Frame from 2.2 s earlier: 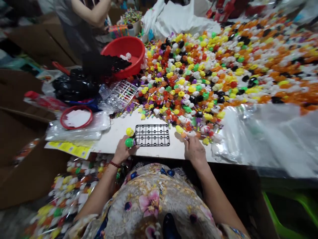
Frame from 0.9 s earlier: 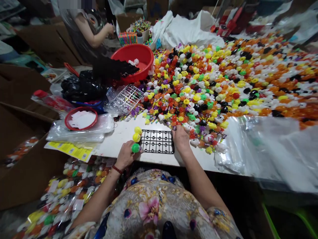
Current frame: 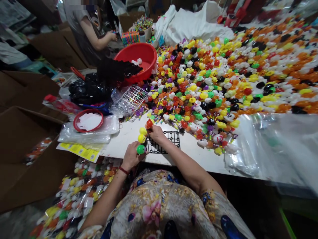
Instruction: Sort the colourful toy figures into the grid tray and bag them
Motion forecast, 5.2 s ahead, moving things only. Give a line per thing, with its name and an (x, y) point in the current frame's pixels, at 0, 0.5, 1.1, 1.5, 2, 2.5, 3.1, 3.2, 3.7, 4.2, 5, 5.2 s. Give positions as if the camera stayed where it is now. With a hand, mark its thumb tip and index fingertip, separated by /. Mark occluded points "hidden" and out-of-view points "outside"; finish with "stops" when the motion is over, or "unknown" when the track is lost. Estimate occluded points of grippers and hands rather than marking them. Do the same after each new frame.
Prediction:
black plastic grid tray: (162, 142) (162, 142) (163, 143) (163, 140) (160, 136) stops
white toy figure with black stem: hidden hidden hidden hidden (163, 123) (159, 136) (155, 141) (153, 141) (151, 144) stops
right hand: (147, 131)/(144, 130) (146, 131)/(144, 130) (148, 131)/(146, 131) (152, 129)/(149, 127) (174, 125)/(171, 125) (166, 139)/(162, 137) (152, 148)/(151, 147) (153, 148)/(150, 148) (156, 148)/(152, 145) (201, 132)/(198, 133) (154, 142)/(149, 141) (151, 143)/(148, 142)

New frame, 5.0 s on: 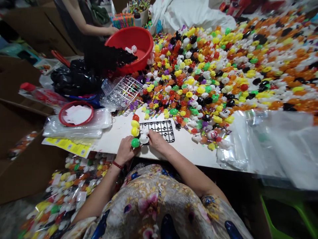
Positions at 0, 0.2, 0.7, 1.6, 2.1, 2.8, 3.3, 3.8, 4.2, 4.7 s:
black plastic grid tray: (157, 131) (157, 131) (157, 139) (159, 138) (159, 138) (160, 137) (159, 138) (160, 141) stops
white toy figure: hidden hidden hidden (197, 138) (197, 138) (197, 138) (196, 139) (185, 128) (155, 121) (150, 123)
right hand: (148, 137)/(144, 136) (146, 137)/(143, 137) (190, 129)/(187, 130) (147, 133)/(145, 131) (148, 132)/(144, 131) (146, 133)/(143, 131) (195, 142)/(191, 137) (181, 135)/(180, 134) (151, 129)/(150, 127) (151, 131)/(148, 128)

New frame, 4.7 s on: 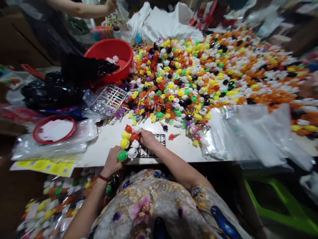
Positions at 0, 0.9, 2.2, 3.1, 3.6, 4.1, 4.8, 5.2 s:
black plastic grid tray: (149, 147) (147, 137) hidden (147, 137) (147, 135) (147, 134) (147, 137) (145, 137)
white toy figure: (137, 129) (132, 122) stops
white toy figure with red markings: (190, 128) (182, 125) (140, 145) stops
small red toy piece: hidden hidden hidden (169, 143) (140, 136) hidden hidden hidden
yellow toy figure: hidden hidden hidden hidden hidden hidden (207, 118) (160, 129)
right hand: (140, 137)/(136, 134) (183, 132)/(181, 128) (148, 148)/(145, 145) (165, 145)/(164, 139) (138, 139)/(138, 138) (140, 143)/(135, 143) (204, 129)/(200, 126) (154, 137)/(153, 136)

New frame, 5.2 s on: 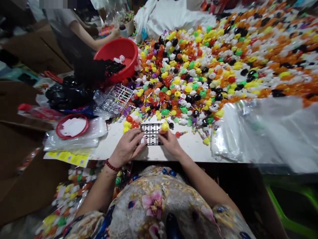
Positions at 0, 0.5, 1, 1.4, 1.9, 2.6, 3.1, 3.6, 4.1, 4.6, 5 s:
black plastic grid tray: (150, 134) (154, 132) (155, 132) (156, 134) (155, 134) (157, 134) (156, 134) (156, 134) (153, 134) (155, 135) (156, 136)
yellow toy figure: (164, 127) (146, 129) (147, 133) hidden hidden (146, 133) stops
white toy figure: hidden hidden hidden (197, 121) (170, 122) (146, 122) hidden hidden hidden hidden hidden
black toy figure with purple stem: hidden hidden hidden hidden hidden hidden (203, 116) (193, 112) (155, 121) (151, 120) (147, 124)
left hand: (143, 143)/(147, 135) (144, 143)/(148, 134) (146, 143)/(149, 130) (151, 143)/(153, 130) (148, 142)/(150, 133) (145, 138)/(148, 132) (144, 137)/(147, 131) (145, 136)/(147, 131) stops
right hand: (159, 135)/(159, 133) (148, 136)/(144, 134) (147, 138)/(144, 137) (197, 128)/(198, 126) (174, 129)/(170, 125) (145, 122)/(143, 125) (193, 124)/(196, 125) (189, 123)/(189, 124) (158, 130)/(158, 130) (146, 128)/(146, 127) (149, 130)/(146, 128)

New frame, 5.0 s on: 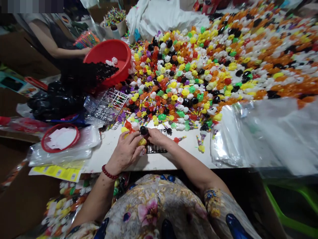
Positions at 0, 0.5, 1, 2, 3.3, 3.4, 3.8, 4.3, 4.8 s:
black plastic grid tray: (153, 143) (154, 145) (155, 145) (155, 144) (156, 146) (156, 146) (155, 148) stops
white toy figure with green stem: hidden hidden hidden hidden (186, 126) (175, 123) (155, 127) (152, 125) (152, 126)
left hand: (141, 145)/(145, 138) (142, 145)/(146, 138) (143, 144)/(146, 133) (145, 139)/(148, 134) (146, 139)/(149, 132) (146, 139)/(149, 131) (145, 139)/(148, 131) (147, 139)/(153, 129) (147, 138)/(151, 131)
right hand: (146, 137)/(142, 135) (147, 138)/(144, 136) (148, 139)/(142, 137) (179, 125)/(175, 125) (187, 130)/(185, 131) (175, 131)/(175, 129) (149, 133)/(147, 130) (150, 135)/(145, 134) (150, 136)/(146, 136)

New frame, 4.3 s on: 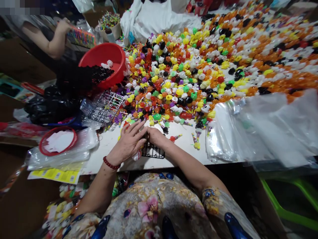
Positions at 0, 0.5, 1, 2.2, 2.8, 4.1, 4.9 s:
black plastic grid tray: (151, 147) (151, 148) (153, 149) (152, 142) (148, 140) (149, 143) (147, 143)
white toy figure with green stem: (147, 125) (147, 125) (140, 129) (140, 129) (140, 129) (140, 129) hidden
left hand: (143, 139)/(148, 128) (142, 138)/(147, 131) (147, 167)/(155, 157) (144, 162)/(149, 154) (144, 158)/(148, 149) (143, 151)/(147, 140) (144, 150)/(146, 135)
right hand: (147, 135)/(142, 134) (146, 136)/(142, 136) (189, 125)/(185, 125) (149, 154)/(146, 155) (182, 112)/(181, 111) (156, 127)/(154, 122) (150, 139)/(151, 139)

